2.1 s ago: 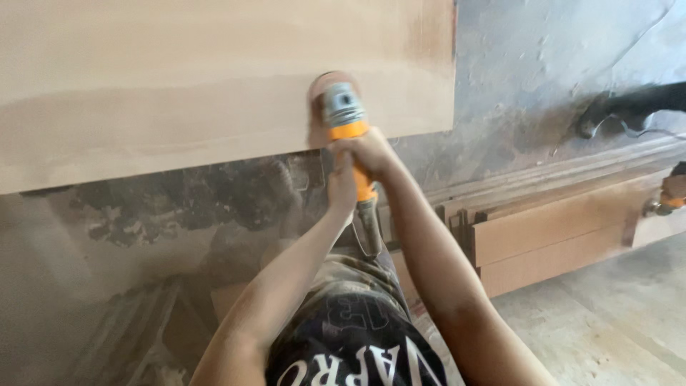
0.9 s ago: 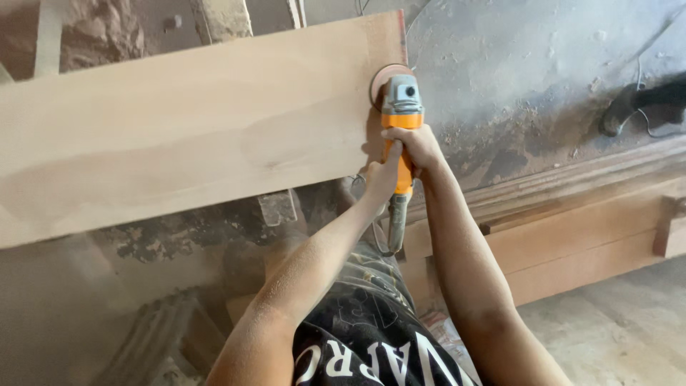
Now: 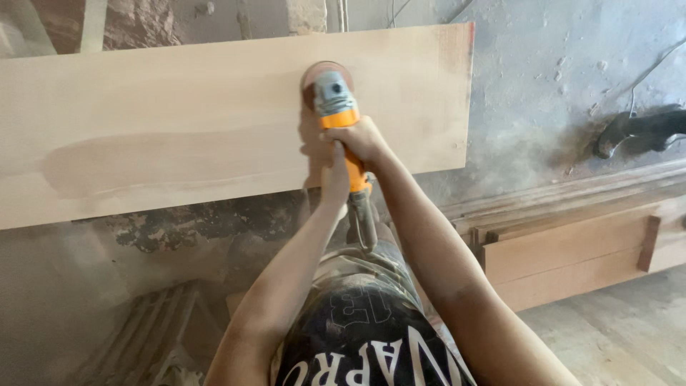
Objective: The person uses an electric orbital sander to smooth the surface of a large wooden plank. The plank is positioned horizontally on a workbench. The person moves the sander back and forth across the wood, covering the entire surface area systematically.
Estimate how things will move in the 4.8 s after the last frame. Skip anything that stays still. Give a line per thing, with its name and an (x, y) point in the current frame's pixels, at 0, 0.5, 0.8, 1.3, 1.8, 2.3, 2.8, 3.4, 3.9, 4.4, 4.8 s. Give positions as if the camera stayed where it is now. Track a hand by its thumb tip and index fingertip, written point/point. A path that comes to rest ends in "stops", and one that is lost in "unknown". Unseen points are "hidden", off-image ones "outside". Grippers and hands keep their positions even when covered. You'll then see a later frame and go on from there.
orange and grey electric sander: (342, 127) (373, 107) (435, 92) (427, 88) (363, 87) (300, 94) (386, 95) (454, 97) (452, 89) (432, 84) (407, 85)
left hand: (336, 143)/(352, 152) (369, 125)/(367, 124) (432, 111)/(433, 133) (425, 104)/(425, 131) (361, 107)/(373, 124) (298, 113)/(321, 117) (380, 111)/(374, 114) (452, 116)/(434, 133) (451, 104)/(435, 123) (429, 99)/(429, 129) (405, 100)/(412, 127)
right hand: (325, 137)/(330, 133) (361, 116)/(363, 111) (425, 97)/(423, 95) (412, 93)/(413, 89) (348, 96)/(351, 92) (287, 109)/(294, 106) (375, 105)/(378, 104) (444, 101)/(442, 98) (442, 92)/(440, 91) (420, 89)/(420, 87) (394, 91)/(395, 89)

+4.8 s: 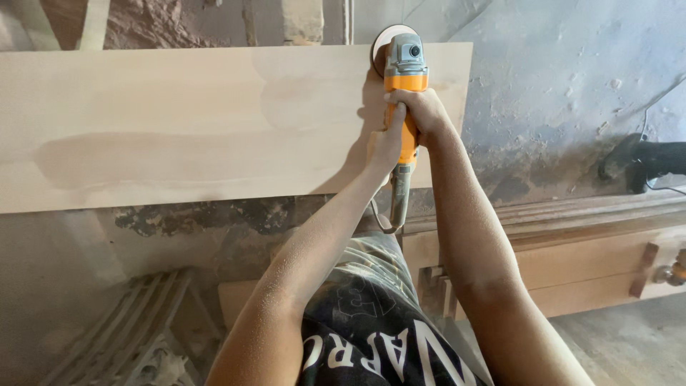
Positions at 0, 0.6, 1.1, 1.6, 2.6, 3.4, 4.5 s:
orange and grey electric sander: (405, 91) (336, 92) (304, 102) (427, 112) (430, 123) (367, 115) (364, 145)
left hand: (402, 106)/(408, 134) (332, 109)/(353, 130) (298, 119)/(317, 119) (424, 125)/(415, 133) (429, 136)/(424, 155) (360, 128)/(371, 136) (356, 161)/(366, 154)
right hand: (390, 97)/(393, 95) (318, 101)/(324, 98) (286, 118)/(294, 115) (416, 119)/(416, 115) (417, 128)/(418, 122) (350, 122)/(353, 119) (351, 156)/(354, 149)

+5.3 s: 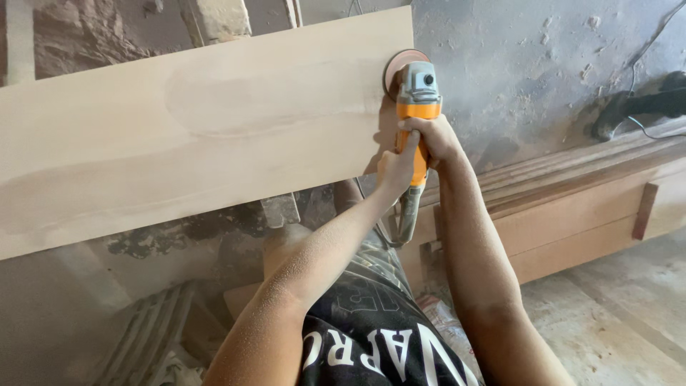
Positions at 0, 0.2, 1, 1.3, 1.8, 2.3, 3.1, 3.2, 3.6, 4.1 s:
orange and grey electric sander: (417, 119) (419, 118) (408, 116) (347, 138) (395, 147) (412, 153) (347, 136) (342, 130) (314, 100) (267, 202)
left hand: (417, 134)/(415, 157) (419, 133)/(412, 157) (406, 132)/(400, 150) (345, 147)/(355, 150) (386, 160)/(380, 156) (406, 169)/(413, 179) (360, 167)/(377, 171) (374, 185)/(389, 188) (372, 171)/(372, 170) (345, 241)/(349, 231)
right hand: (405, 124)/(405, 119) (406, 123)/(406, 117) (391, 121)/(394, 113) (351, 145)/(358, 134) (384, 156)/(385, 144) (403, 168)/(414, 151) (337, 148)/(343, 141) (333, 145)/(336, 135) (300, 113)/(294, 98) (259, 234)/(247, 221)

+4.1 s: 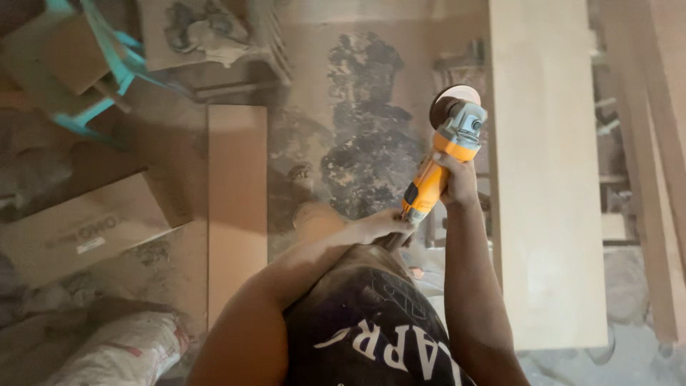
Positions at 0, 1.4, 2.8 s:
orange and grey electric sander: (449, 153) (383, 22) (364, 47)
left hand: (414, 228)/(416, 226) (401, 68)/(392, 74) (409, 67)/(397, 80)
right hand: (437, 157)/(436, 142) (459, 141)/(453, 145) (452, 132)/(448, 134)

